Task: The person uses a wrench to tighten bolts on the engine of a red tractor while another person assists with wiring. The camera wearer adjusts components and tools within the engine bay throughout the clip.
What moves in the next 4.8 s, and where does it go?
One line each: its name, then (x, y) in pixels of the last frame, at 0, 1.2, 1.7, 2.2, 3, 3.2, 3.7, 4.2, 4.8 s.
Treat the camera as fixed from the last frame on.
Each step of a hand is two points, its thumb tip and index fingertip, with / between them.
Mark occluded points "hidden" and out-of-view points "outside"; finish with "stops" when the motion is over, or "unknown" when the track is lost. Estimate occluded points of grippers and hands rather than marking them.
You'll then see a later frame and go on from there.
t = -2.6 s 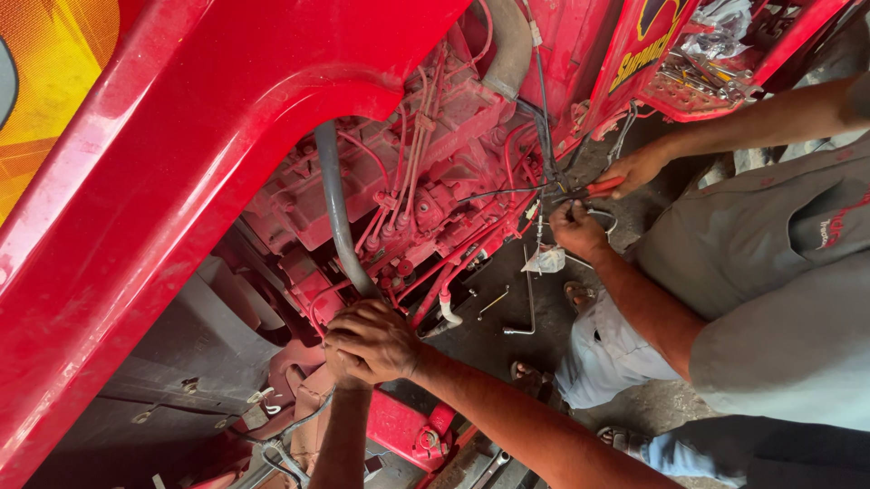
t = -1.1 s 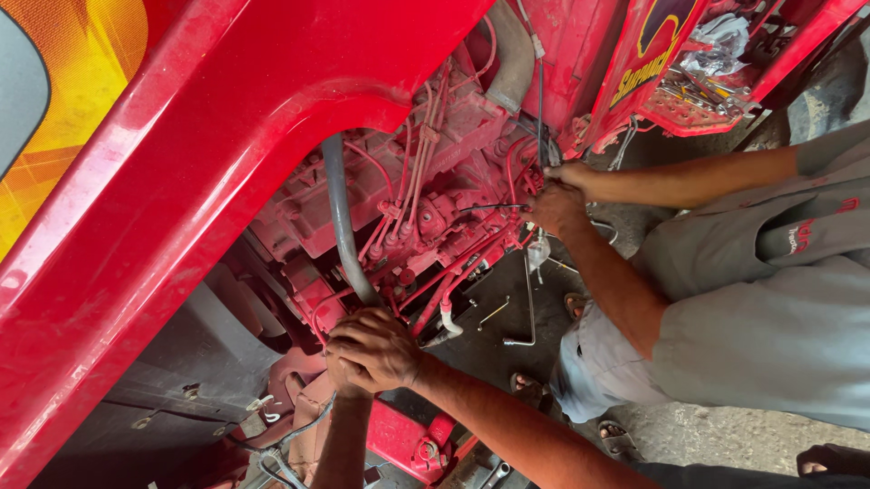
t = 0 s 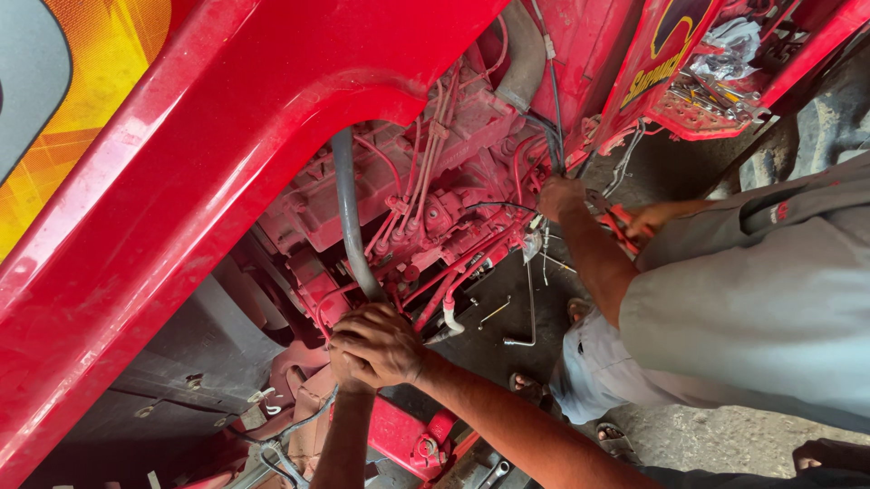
black plastic module: hidden hidden hidden hidden (397, 318) (387, 327) (383, 321) (374, 315) (374, 317)
right hand: (346, 360)/(334, 340) (350, 360)/(337, 343) (354, 359)/(340, 340) (354, 355)/(340, 337) (441, 309)/(439, 300) (450, 338)/(446, 332) (398, 319)/(387, 306) (375, 326)/(374, 305) (375, 328)/(374, 308)

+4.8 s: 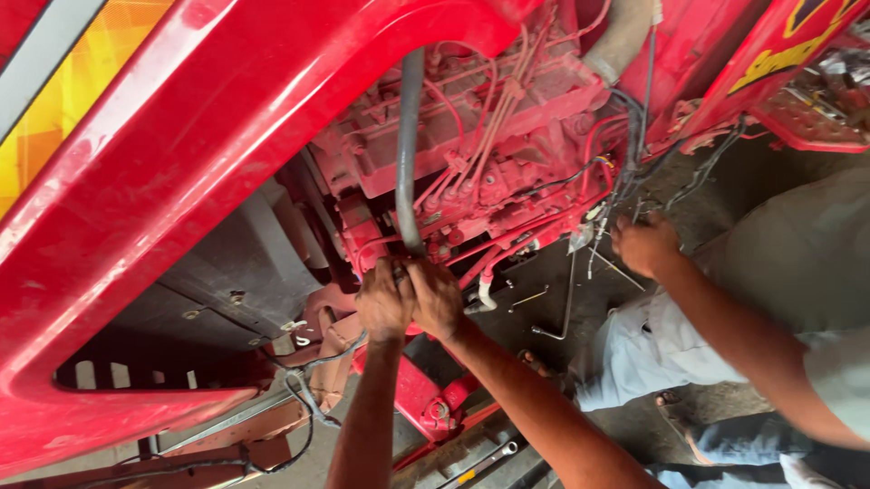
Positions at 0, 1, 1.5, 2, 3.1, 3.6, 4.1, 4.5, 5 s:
black plastic module: (400, 272) (415, 266) (406, 288) (423, 286) (416, 274) (442, 296) (669, 303) (675, 258) (593, 260)
left hand: (398, 266)/(393, 263) (407, 261)/(401, 255) (405, 280)/(395, 275) (415, 275)/(407, 268) (404, 260)/(397, 257) (425, 289)/(417, 276) (648, 288)/(610, 265) (679, 267)/(646, 250) (581, 243)/(578, 242)
right hand: (399, 284)/(402, 263) (610, 394)/(606, 391) (562, 241)/(561, 228) (565, 238)/(559, 228) (575, 197)/(577, 183) (564, 198)/(567, 185) (654, 280)/(644, 283) (681, 229)/(667, 233) (580, 83)/(579, 74)

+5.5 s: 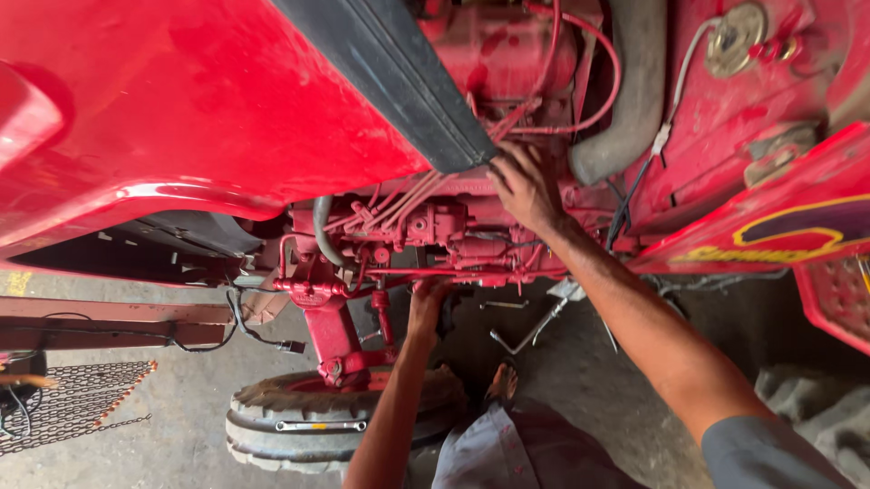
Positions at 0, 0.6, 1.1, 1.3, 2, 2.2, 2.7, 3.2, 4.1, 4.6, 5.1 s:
black plastic module: (447, 311) (443, 280) (443, 272) (442, 270) (458, 282) (460, 276) (459, 276) (458, 277) (447, 280) (448, 280) (469, 279)
left hand: (443, 283)/(448, 280) (445, 246)/(452, 254) (449, 242)/(455, 250) (446, 241)/(456, 250) (450, 250)/(447, 247) (450, 252)/(445, 238) (453, 251)/(452, 237) (455, 251)/(457, 236) (455, 254)/(456, 242) (456, 256)/(457, 245) (462, 256)/(462, 244)
right hand: (493, 171)/(496, 159) (466, 247)/(462, 245) (466, 244)/(463, 245) (467, 247)/(461, 245) (464, 244)/(458, 234) (464, 245)/(461, 238) (468, 245)/(466, 239) (470, 244)/(467, 236) (473, 245)/(470, 238) (474, 247)/(469, 240) (478, 251)/(469, 243)

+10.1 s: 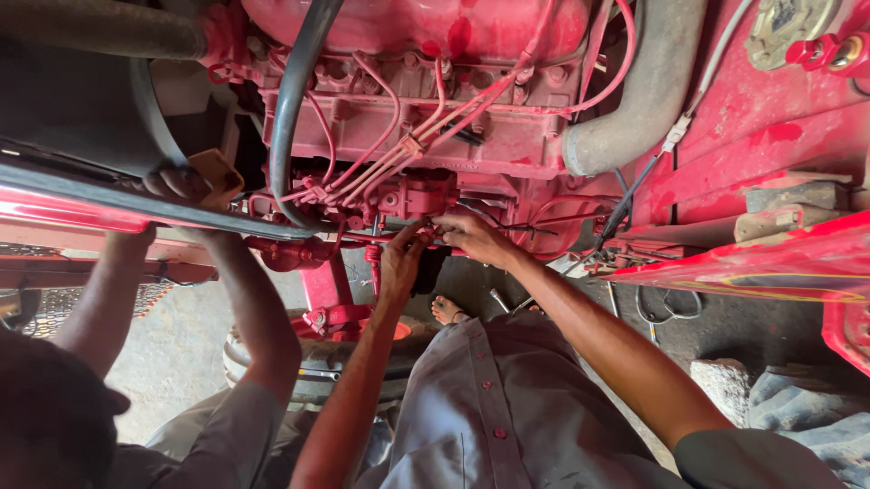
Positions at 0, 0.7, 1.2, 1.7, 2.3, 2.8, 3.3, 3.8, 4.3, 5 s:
black plastic module: (428, 269) (425, 269) (426, 269) (427, 266) (431, 271) (429, 279) (423, 268) (425, 268) (430, 265) (474, 245)
left hand: (424, 238)/(424, 222) (422, 241)/(424, 224) (423, 240)/(429, 228) (424, 235)/(428, 223) (423, 244)/(416, 225) (427, 253)/(423, 239) (420, 232)/(419, 223) (426, 236)/(424, 229) (430, 238)/(430, 229) (468, 197)/(463, 201)
right hand: (445, 238)/(432, 223) (445, 242)/(429, 227) (432, 236)/(430, 227) (437, 225)/(436, 220) (427, 236)/(427, 230) (424, 238)/(425, 234) (428, 232)/(427, 223) (438, 230)/(437, 227) (448, 226)/(442, 225) (500, 186)/(497, 184)

